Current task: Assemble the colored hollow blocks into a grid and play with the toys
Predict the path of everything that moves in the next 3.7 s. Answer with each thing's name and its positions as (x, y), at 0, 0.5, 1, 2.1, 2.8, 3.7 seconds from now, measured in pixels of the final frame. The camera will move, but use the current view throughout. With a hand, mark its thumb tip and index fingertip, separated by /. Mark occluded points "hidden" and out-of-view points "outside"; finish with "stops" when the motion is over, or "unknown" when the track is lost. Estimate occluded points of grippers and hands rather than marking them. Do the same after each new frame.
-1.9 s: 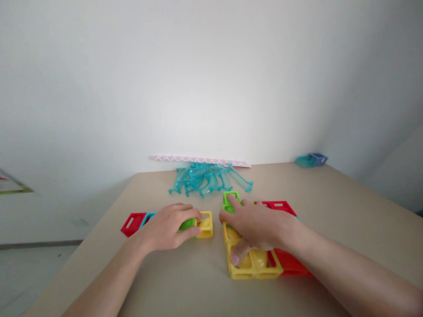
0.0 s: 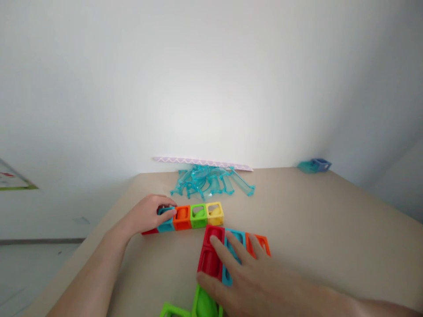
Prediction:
five-block multicolored row: (182, 217) (193, 218) (199, 219) (195, 215) stops
red, blue and orange block row: (235, 242) (225, 242) (217, 239) (213, 235) stops
red, blue and orange block row: (235, 267) (225, 268) (219, 267) (216, 262) stops
green block pair: (197, 307) (198, 304) (193, 303) (182, 306) stops
left hand: (175, 211)/(177, 210) (187, 212)/(190, 212) (190, 217)/(199, 213) (188, 207)/(194, 205) (186, 207)/(194, 207) (205, 248)/(215, 255)
right hand: (224, 299)/(197, 276) (209, 310)/(189, 288) (201, 307)/(180, 290) (204, 222)/(191, 209) (208, 223)/(192, 210) (200, 222)/(188, 213)

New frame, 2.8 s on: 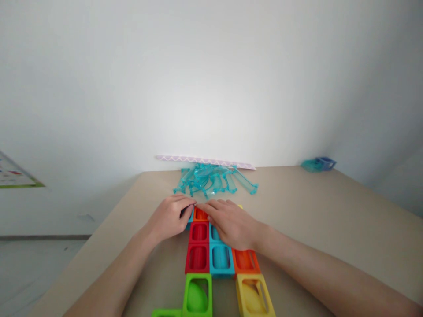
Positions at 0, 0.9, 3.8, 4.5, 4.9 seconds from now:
green and yellow block pair: hidden hidden (111, 301) (172, 236) (173, 237)
left hand: (191, 206)/(199, 205) (212, 245)/(221, 253) outside/(99, 306) (162, 245)/(178, 235) (189, 309)/(197, 287)
right hand: (213, 221)/(196, 208) (206, 220)/(193, 211) (205, 307)/(178, 298) (199, 293)/(182, 288) (207, 232)/(188, 223)

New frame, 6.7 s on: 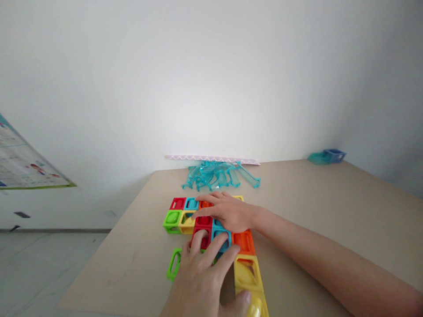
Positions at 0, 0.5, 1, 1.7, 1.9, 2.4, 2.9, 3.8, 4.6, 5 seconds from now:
red, blue and orange block row: (221, 240) (209, 250) (175, 243) (183, 236) (176, 239) stops
green block pair: (183, 266) (168, 272) (134, 268) (145, 259) (157, 262) (159, 269) (162, 270) (168, 270) (194, 255) (206, 248)
yellow block pair: (251, 287) (232, 296) (186, 289) (197, 279) (194, 279) (194, 279) (194, 279) (192, 270) (216, 252) (227, 243)
left hand: (240, 289)/(239, 246) (224, 311)/(224, 260) (177, 287)/(185, 249) (193, 275)/(195, 237) (159, 261)/(159, 231) (163, 268)/(159, 249) unknown
right hand: (214, 219)/(192, 217) (216, 218)/(193, 218) (216, 218)/(193, 218) (216, 218)/(193, 216) (216, 220)/(193, 216) (217, 218)/(194, 214) (216, 218)/(194, 214) (168, 306)/(153, 293) unknown

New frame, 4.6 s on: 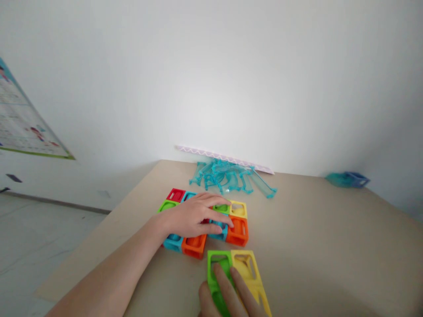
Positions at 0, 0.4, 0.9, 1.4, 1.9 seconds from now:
green block pair: (201, 265) (216, 260) (214, 256) (214, 258) (214, 260)
yellow block pair: (228, 267) (242, 260) stops
left hand: (222, 233)/(232, 225) (223, 237)/(233, 224) (223, 238)/(231, 226) (223, 237)/(232, 226) (223, 235)/(237, 244)

